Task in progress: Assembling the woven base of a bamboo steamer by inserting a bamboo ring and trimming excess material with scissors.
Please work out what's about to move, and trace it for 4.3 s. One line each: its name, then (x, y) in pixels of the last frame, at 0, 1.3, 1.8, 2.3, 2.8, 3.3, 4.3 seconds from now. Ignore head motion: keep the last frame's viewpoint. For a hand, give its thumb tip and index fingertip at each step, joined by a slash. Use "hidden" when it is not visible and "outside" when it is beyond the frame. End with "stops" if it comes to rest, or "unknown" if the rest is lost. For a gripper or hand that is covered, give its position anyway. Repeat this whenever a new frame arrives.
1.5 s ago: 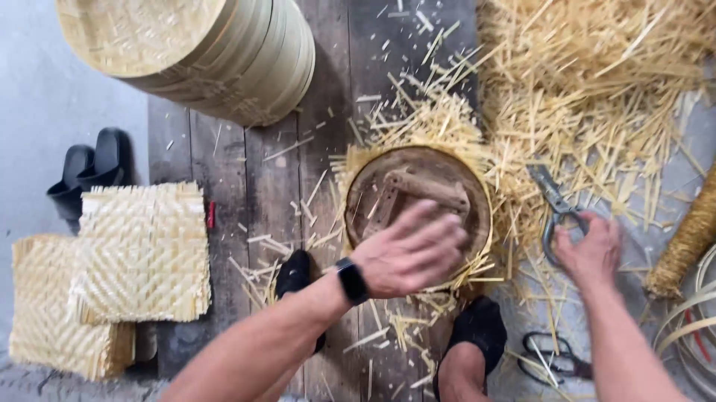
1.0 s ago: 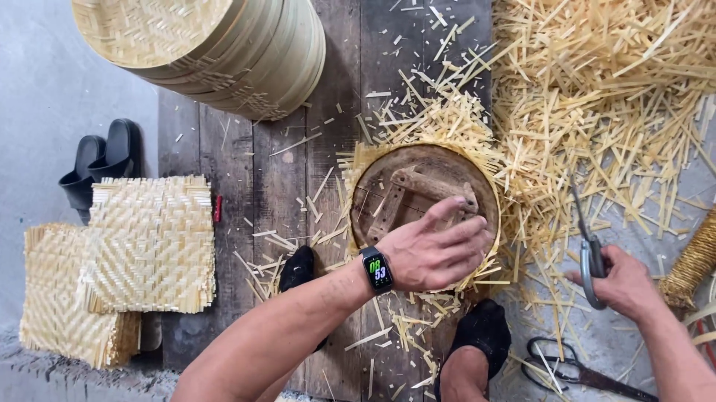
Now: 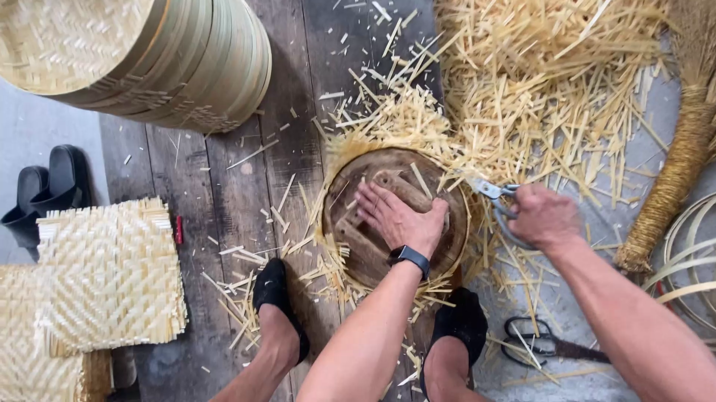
grey-handled scissors: (490, 192) (493, 189) (493, 179) (476, 189) (480, 187) (466, 177) (450, 181)
round wooden stool mold: (395, 217) (389, 221) (387, 220) (384, 225) (383, 224) (386, 224) (381, 227)
round woven bamboo tray: (395, 219) (389, 222) (387, 221) (384, 225) (383, 224) (386, 224) (381, 227)
left hand: (436, 202)/(364, 186) (416, 266)/(413, 198) (403, 274)/(424, 220) (415, 247)/(386, 212) (414, 264)/(393, 212) (401, 280)/(403, 220) (421, 248)/(391, 192)
right hand: (509, 204)/(523, 209) (513, 196)/(520, 188) (502, 201)/(526, 195) (492, 203)/(510, 200) (494, 196)/(509, 193) (468, 194)/(493, 176) (474, 183)/(483, 180)

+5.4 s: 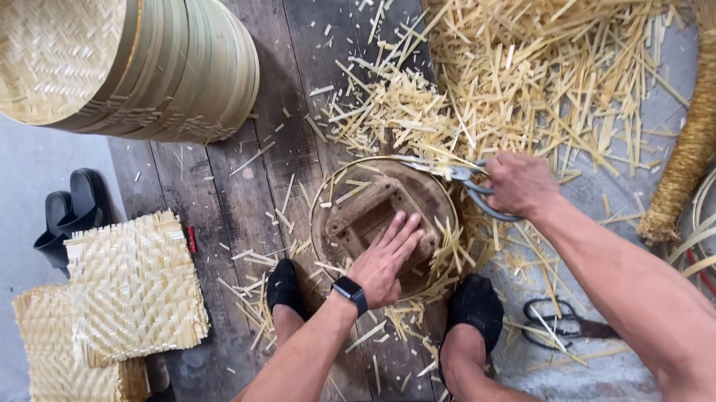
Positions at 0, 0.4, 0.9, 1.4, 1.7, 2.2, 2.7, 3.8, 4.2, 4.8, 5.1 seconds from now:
grey-handled scissors: (463, 174) (444, 169) (456, 170) (572, 250) (562, 146) (546, 134) (561, 152) stops
round wooden stool mold: (384, 228) (385, 226) (389, 228) (394, 233) (394, 233) (401, 229) (414, 237) (413, 219) (413, 205) (400, 217) (440, 228)
round woven bamboo tray: (384, 228) (385, 226) (389, 228) (394, 233) (394, 233) (401, 230) (412, 238) (413, 219) (413, 203) (398, 213) (413, 200)
left hand: (393, 280)/(420, 226) (437, 239)/(388, 208) (432, 265)/(399, 215) (318, 255)/(311, 238) (396, 94)/(361, 42) (416, 153)/(400, 154) (443, 173)/(426, 165) (350, 253)/(350, 257) (400, 280)/(395, 280) (383, 270)/(369, 260) (394, 282)/(360, 245)
right hand: (490, 182)/(503, 181) (475, 175)/(489, 167) (485, 174)/(498, 174) (574, 271)/(584, 260) (570, 160)/(581, 154) (534, 172)/(563, 156) (471, 220)/(480, 221) (479, 233)/(485, 224) (480, 246)/(487, 247) (518, 240)/(518, 206) (423, 238)/(437, 207)

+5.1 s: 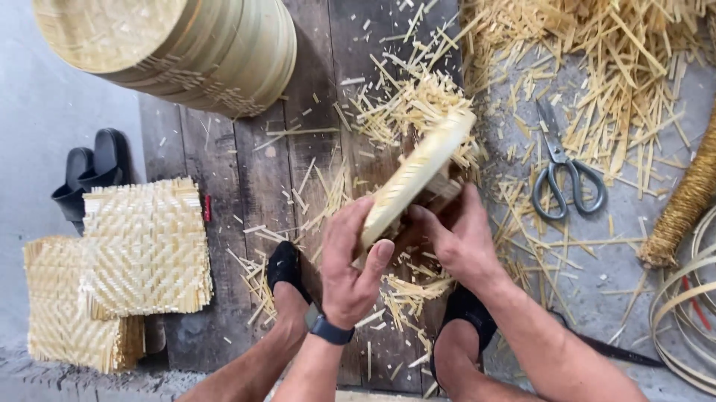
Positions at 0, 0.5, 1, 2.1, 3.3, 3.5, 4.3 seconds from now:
round wooden stool mold: (434, 195) (470, 255) hidden (358, 221) stops
round woven bamboo tray: (414, 179) (324, 163) (382, 208) (72, 10) hidden hidden hidden
square woven bamboo mat: (147, 248) (147, 248) (147, 248) (147, 248) (167, 247) (148, 248) (409, 231)
left hand: (387, 242)/(361, 207) (235, 151)/(262, 164) (331, 151)/(317, 148) (113, 67)/(127, 49) (211, 299)/(200, 332) (171, 299)/(174, 317) (349, 299)/(343, 279)
right hand: (418, 215)/(435, 194) (547, 263)/(510, 233) (486, 260)/(457, 258) (490, 256)/(470, 263) (505, 256)/(493, 263) (496, 250)/(484, 256) (487, 242)/(480, 233)

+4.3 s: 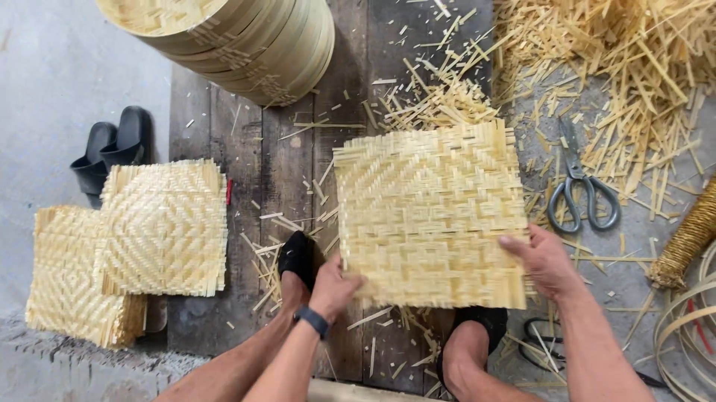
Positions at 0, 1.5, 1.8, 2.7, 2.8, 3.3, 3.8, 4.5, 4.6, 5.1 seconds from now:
square woven bamboo mat: (431, 217) (418, 208) (414, 211) (434, 196) (424, 203) (455, 194) (435, 204) (410, 197) (407, 196) (427, 201)
left hand: (361, 279)/(355, 260) (362, 214)/(354, 213) (357, 217)/(342, 216) (379, 174)/(332, 136) (370, 208)/(343, 191) (392, 234)/(387, 233) (361, 209)/(355, 208) (357, 203)/(344, 200) (355, 204)/(341, 198) (378, 193)/(358, 170)
right hand: (505, 235)/(497, 228) (487, 232)/(498, 224) (415, 252)/(418, 211) (420, 257)/(424, 215) (420, 253)/(421, 211) (419, 255)/(425, 214) (423, 253)/(429, 211) outside outside outside

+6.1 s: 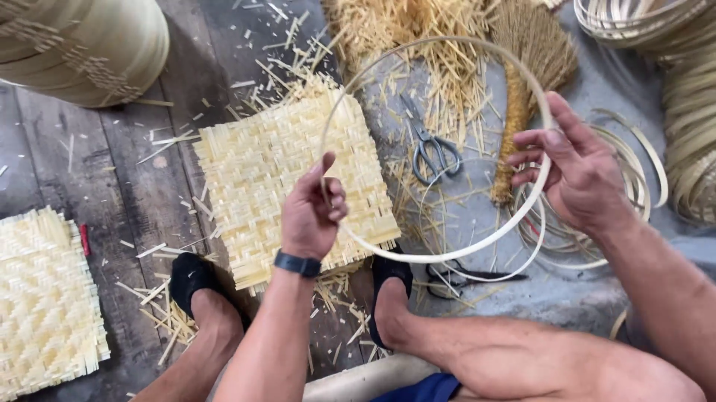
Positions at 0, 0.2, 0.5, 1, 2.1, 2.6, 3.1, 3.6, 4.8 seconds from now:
bamboo ring: (436, 148) (364, 157) (304, 165) (298, 191) (302, 194) (308, 182) (304, 189) (307, 195) (286, 191)
left hand: (313, 162)/(331, 154) (239, 170)/(260, 180) (185, 172)/(198, 179) (230, 221)/(218, 216) (236, 224)/(231, 225) (276, 120)/(275, 118) (273, 121)/(276, 137) (276, 124)/(275, 142) (202, 181)/(206, 190)
right hand: (550, 138)/(547, 97) (467, 134)/(450, 106) (389, 143)/(385, 124) (357, 165)/(357, 149) (365, 170)/(368, 163) (294, 262)/(277, 224) (291, 126)/(303, 136) (328, 124)/(335, 151) (398, 143)/(414, 152)

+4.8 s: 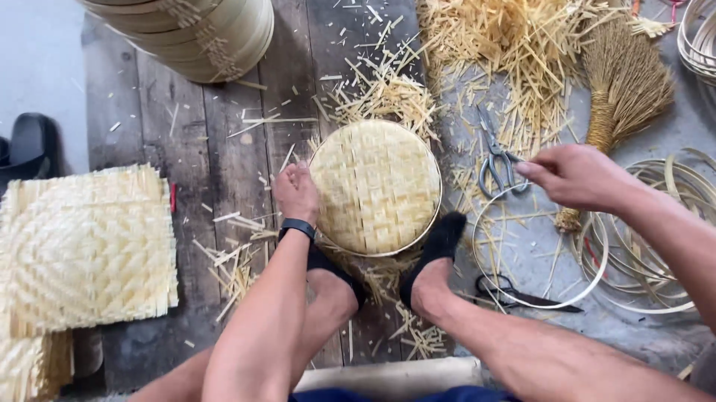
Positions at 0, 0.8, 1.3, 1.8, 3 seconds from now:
grey-handled scissors: (496, 151) (496, 151) (496, 151) (496, 151) (475, 151)
round wooden stool mold: hidden (403, 187) (384, 200) (396, 189) (395, 185)
square woven bamboo mat: (375, 186) (402, 220) (382, 208) (394, 196) (391, 194)
bamboo ring: (375, 190) (406, 220) (384, 201) (396, 189) (395, 186)
left hand: (303, 163)/(302, 172) (281, 179)/(312, 178) (395, 169)/(343, 176) (440, 191)/(398, 154) (425, 222)/(423, 166)
right hand: (515, 168)/(528, 182) (498, 153)/(461, 168) (480, 197)/(488, 207) (496, 197)/(509, 183) (475, 175)/(483, 170)

